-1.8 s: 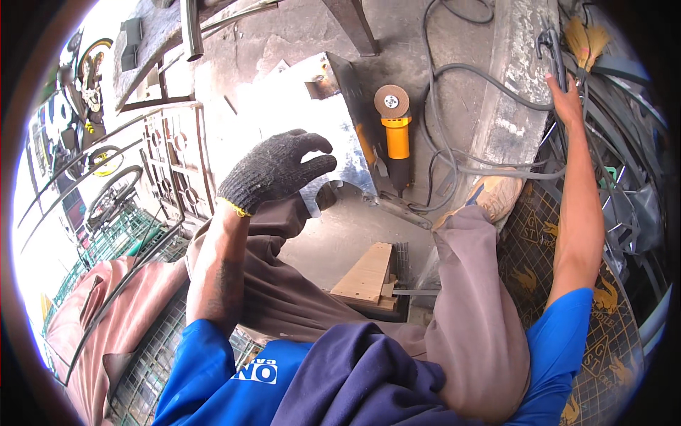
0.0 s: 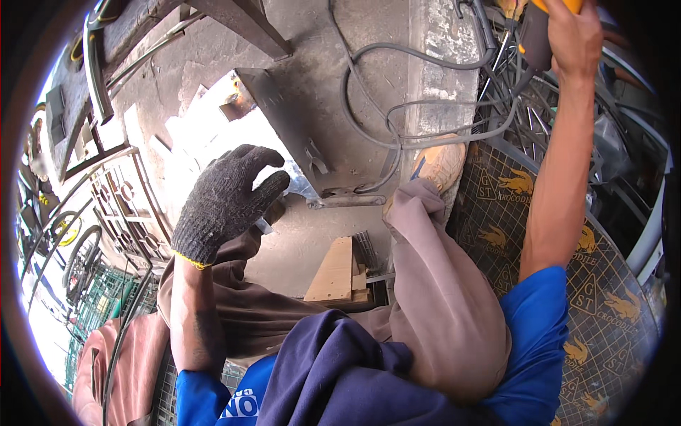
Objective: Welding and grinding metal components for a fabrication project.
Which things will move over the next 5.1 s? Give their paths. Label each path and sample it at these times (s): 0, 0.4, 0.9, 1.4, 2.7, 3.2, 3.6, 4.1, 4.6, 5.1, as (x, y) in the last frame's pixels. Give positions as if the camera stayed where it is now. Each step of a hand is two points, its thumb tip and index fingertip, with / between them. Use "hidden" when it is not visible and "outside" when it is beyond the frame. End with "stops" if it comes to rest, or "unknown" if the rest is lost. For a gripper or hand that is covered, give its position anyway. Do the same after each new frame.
yellow angle grinder: hidden (444, 58) (361, 88) (359, 117) (607, 178) (612, 216) (583, 185) (532, 143) (455, 48) (477, 51)
black welding electrode holder with cable: (481, 21) (481, 21) (481, 21) (481, 21) (481, 21) (481, 21) (477, 20) outside outside (482, 25)
left hand: (277, 180)/(272, 166) (356, 126)/(341, 101) (368, 106)/(355, 110) (363, 132)/(352, 139) (429, 108)/(417, 94) (402, 109)/(390, 95) (482, 71)/(461, 53) (481, 14)/(469, 19) (427, 56)/(425, 40) (445, 195)/(455, 149)

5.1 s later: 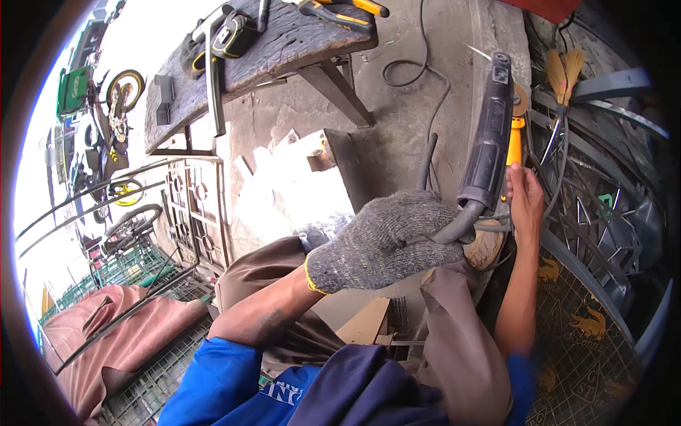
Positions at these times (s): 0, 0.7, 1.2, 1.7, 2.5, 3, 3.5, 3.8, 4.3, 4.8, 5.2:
black welding electrode holder with cable: (490, 133) hidden hidden hidden (667, 220) hidden (593, 159) (586, 130) hidden hidden hidden
steel T-shaped hammer: (212, 64) (212, 64) (212, 64) (212, 64) (212, 64) (212, 64) (212, 64) (212, 64) (212, 64) (212, 64) (242, 43)
low wooden stool with dark seat: (367, 328) (367, 328) (367, 328) (254, 324) (344, 304) (338, 310) (344, 329) (230, 299) (232, 301) (230, 312) (230, 312)
left hand: (449, 262)/(464, 229) (412, 298)/(428, 241) (171, 188)/(184, 157) (284, 338)/(291, 322) (291, 314)/(299, 301) (294, 318)/(301, 304) (286, 365)/(294, 355) (288, 358)/(293, 346) (291, 294)/(291, 278) (177, 134)/(185, 125) (259, 37)/(237, 28)

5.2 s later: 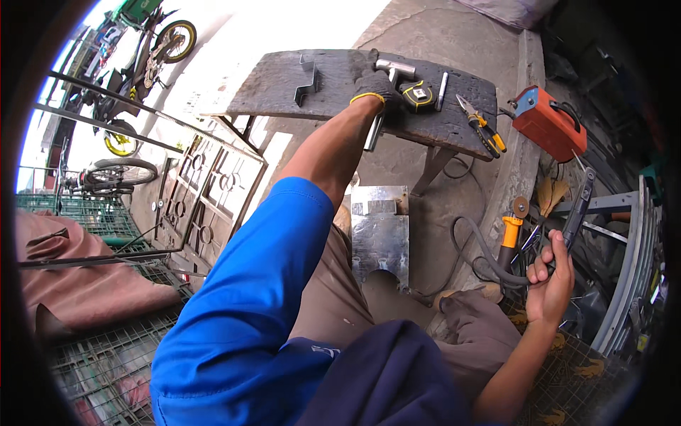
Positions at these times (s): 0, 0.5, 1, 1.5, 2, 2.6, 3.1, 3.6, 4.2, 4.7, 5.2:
black welding electrode holder with cable: (578, 211) (578, 214) (593, 224) (582, 208) (590, 225) (585, 239) (592, 242) (598, 261) (603, 269) (608, 294) (609, 288)
steel T-shaped hammer: (386, 94) (336, 69) (193, 268) (241, 310) (242, 311) (252, 304) stops
loose dark work glove: (364, 64) (300, 146) (245, 240) (215, 308) (221, 308) hidden hidden hidden hidden hidden hidden
black and yellow tape measure: (418, 95) (418, 95) (418, 95) (418, 95) (418, 95) (422, 101) hidden hidden hidden (482, 165) (495, 299)
short silver rod: (442, 91) (442, 91) (442, 91) (442, 91) (442, 91) (442, 91) (450, 76) (452, 84) (453, 93) (440, 63) (457, 111)
yellow-handled pliers: (481, 126) (481, 126) (481, 126) (481, 126) (481, 126) (481, 126) (481, 126) (486, 134) (459, 101) (454, 69) (468, 124)
left hand: (398, 98)/(380, 77) (325, 94)/(319, 81) (206, 280)/(191, 270) (252, 307)/(219, 300) (247, 316)/(235, 314) (413, 110)/(403, 85) (441, 92)/(433, 87) (476, 141)/(474, 127) (451, 110)/(437, 96) (450, 94)/(438, 74) (461, 140)/(452, 128)
right hand: (561, 234)/(552, 234) (564, 231)/(555, 226) (583, 238)/(575, 234) (573, 226)/(564, 224) (573, 242)/(566, 240) (565, 251)/(554, 254) (569, 252)/(558, 258) (579, 264)/(564, 267) (585, 270)/(570, 278) (596, 291)/(592, 284) (595, 295)/(590, 286)

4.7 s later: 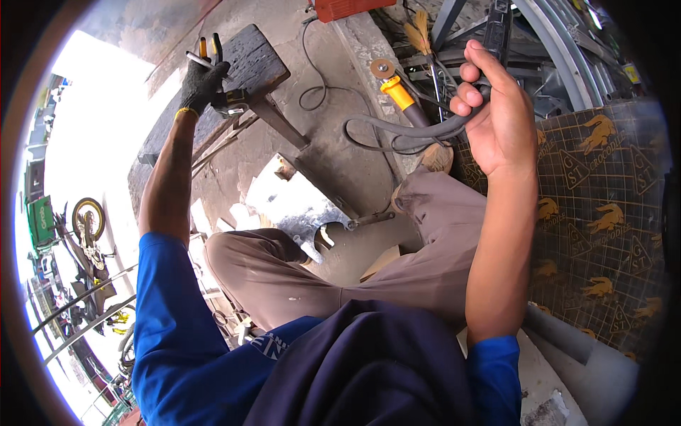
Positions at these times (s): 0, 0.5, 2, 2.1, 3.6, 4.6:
black welding electrode holder with cable: (497, 37) (490, 31) (559, 85) (557, 83) (531, 71) (497, 38)
black and yellow tape measure: (232, 101) (355, 57) stops
short silver rod: (199, 60) (239, 71) (359, 165) (352, 164) (382, 41) (369, 57)
yellow-handled pliers: (210, 51) (254, 69) (368, 162) (359, 159) (386, 51) (369, 65)
left hand: (226, 67)/(211, 64) (263, 84)/(254, 83) (377, 163)/(375, 171) (370, 161)/(368, 168) (385, 50)/(385, 42) (364, 35)/(368, 31)
right hand: (473, 48)/(465, 50) (482, 54)/(468, 54) (569, 95)/(550, 91) (564, 95)/(544, 90) (523, 112)/(520, 108) (502, 90)/(492, 87)

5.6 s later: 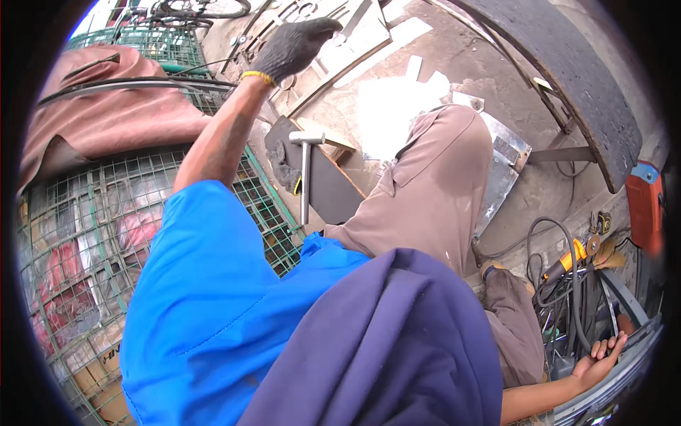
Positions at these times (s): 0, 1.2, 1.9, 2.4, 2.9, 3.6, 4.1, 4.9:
black welding electrode holder with cable: (632, 339) (637, 339) (640, 325) (635, 337) (621, 265) (579, 197) (565, 205) (565, 205)
shiny folded metal plate with round cutout: (500, 170) (500, 170) (464, 150) (464, 154) (484, 156) (478, 173) stops
left hand: (330, 38)/(336, 31) (277, 149)/(268, 135) (426, 188)/(437, 170) (423, 177)/(439, 189) (501, 199)/(481, 186) (549, 138)/(531, 119) (565, 161)/(549, 141) (573, 163)/(552, 147)
right hand: (627, 333)/(624, 324) (626, 335)/(621, 330) (632, 320)/(630, 314) (623, 335)/(624, 329) (609, 270)/(602, 273) (576, 197)/(570, 203) (480, 261)/(483, 245) (457, 265)/(469, 248)

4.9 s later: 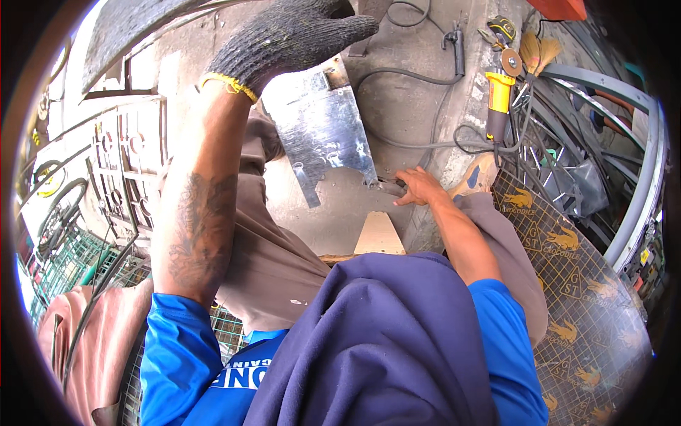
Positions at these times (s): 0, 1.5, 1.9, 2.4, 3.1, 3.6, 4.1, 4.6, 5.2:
shiny folded metal plate with round cutout: (322, 128) (316, 124) (316, 124) (314, 124) (379, 152) outside outside hidden outside
metal welding ground clamp: (394, 186) (379, 197) stops
left hand: (377, 18)/(336, 30) (348, 17)/(314, 23) (317, 45)/(300, 36) (301, 103)/(292, 86) (323, 93)/(280, 83) unknown
right hand: (399, 205)/(397, 177) (364, 188)/(371, 181) (361, 180)/(369, 173) (358, 183)/(364, 176) (460, 246)/(479, 217) (324, 131)/(339, 137) (139, 1)/(157, 9) outside/(466, 7) outside

